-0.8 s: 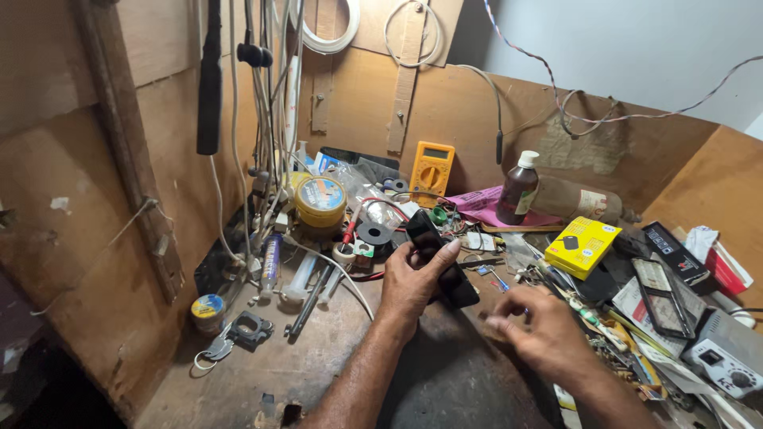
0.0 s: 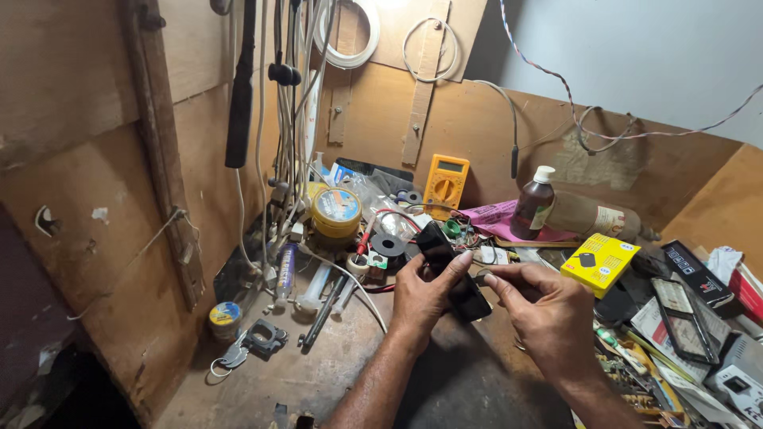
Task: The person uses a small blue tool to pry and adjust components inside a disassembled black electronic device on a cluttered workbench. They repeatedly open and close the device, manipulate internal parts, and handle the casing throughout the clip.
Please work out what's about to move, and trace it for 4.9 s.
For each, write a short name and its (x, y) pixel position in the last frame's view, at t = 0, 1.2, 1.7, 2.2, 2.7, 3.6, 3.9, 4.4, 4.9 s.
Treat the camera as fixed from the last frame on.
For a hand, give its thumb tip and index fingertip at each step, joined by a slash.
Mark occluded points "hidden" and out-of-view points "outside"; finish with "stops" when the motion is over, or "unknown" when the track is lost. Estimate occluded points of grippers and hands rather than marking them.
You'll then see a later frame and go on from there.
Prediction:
right hand: (492, 279)/(491, 272) (495, 272)/(495, 258) (494, 278)/(494, 273) (490, 280)/(491, 268) (482, 279)/(486, 270) (477, 275)/(479, 266) (482, 282)/(482, 267) (484, 281)/(486, 271) (484, 283)/(490, 280)

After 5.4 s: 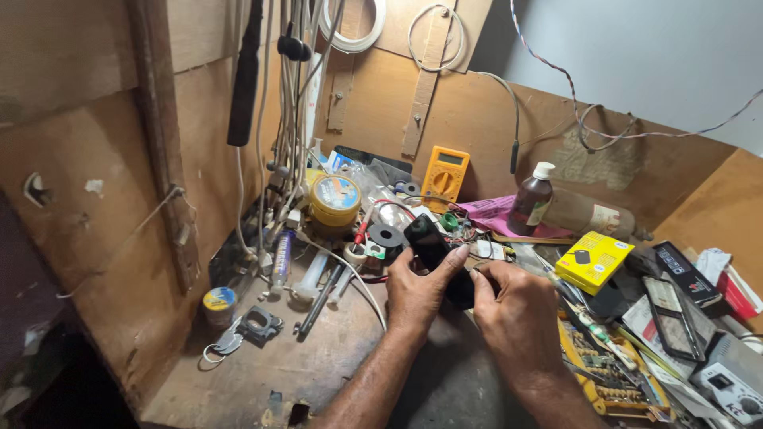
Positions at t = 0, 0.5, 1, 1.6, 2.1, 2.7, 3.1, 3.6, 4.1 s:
black smartphone: (441, 262) (441, 263) (445, 265) (446, 264) (430, 276) (440, 263) (462, 292) (442, 289) (426, 284)
left hand: (463, 252)/(449, 251) (459, 250)/(444, 249) (454, 248)/(449, 254) (453, 247)/(451, 256) (406, 239)/(449, 247) (457, 263)/(453, 249) (454, 290)/(477, 294) (449, 286)/(445, 274) (425, 278)/(405, 260)
right hand: (474, 275)/(477, 274) (474, 274)/(478, 269) (502, 302)/(514, 298) (518, 303)/(526, 298) (491, 302)/(498, 294) (488, 299)/(487, 286) (486, 303)/(473, 287) (479, 308)/(476, 287) (494, 296)/(488, 293)

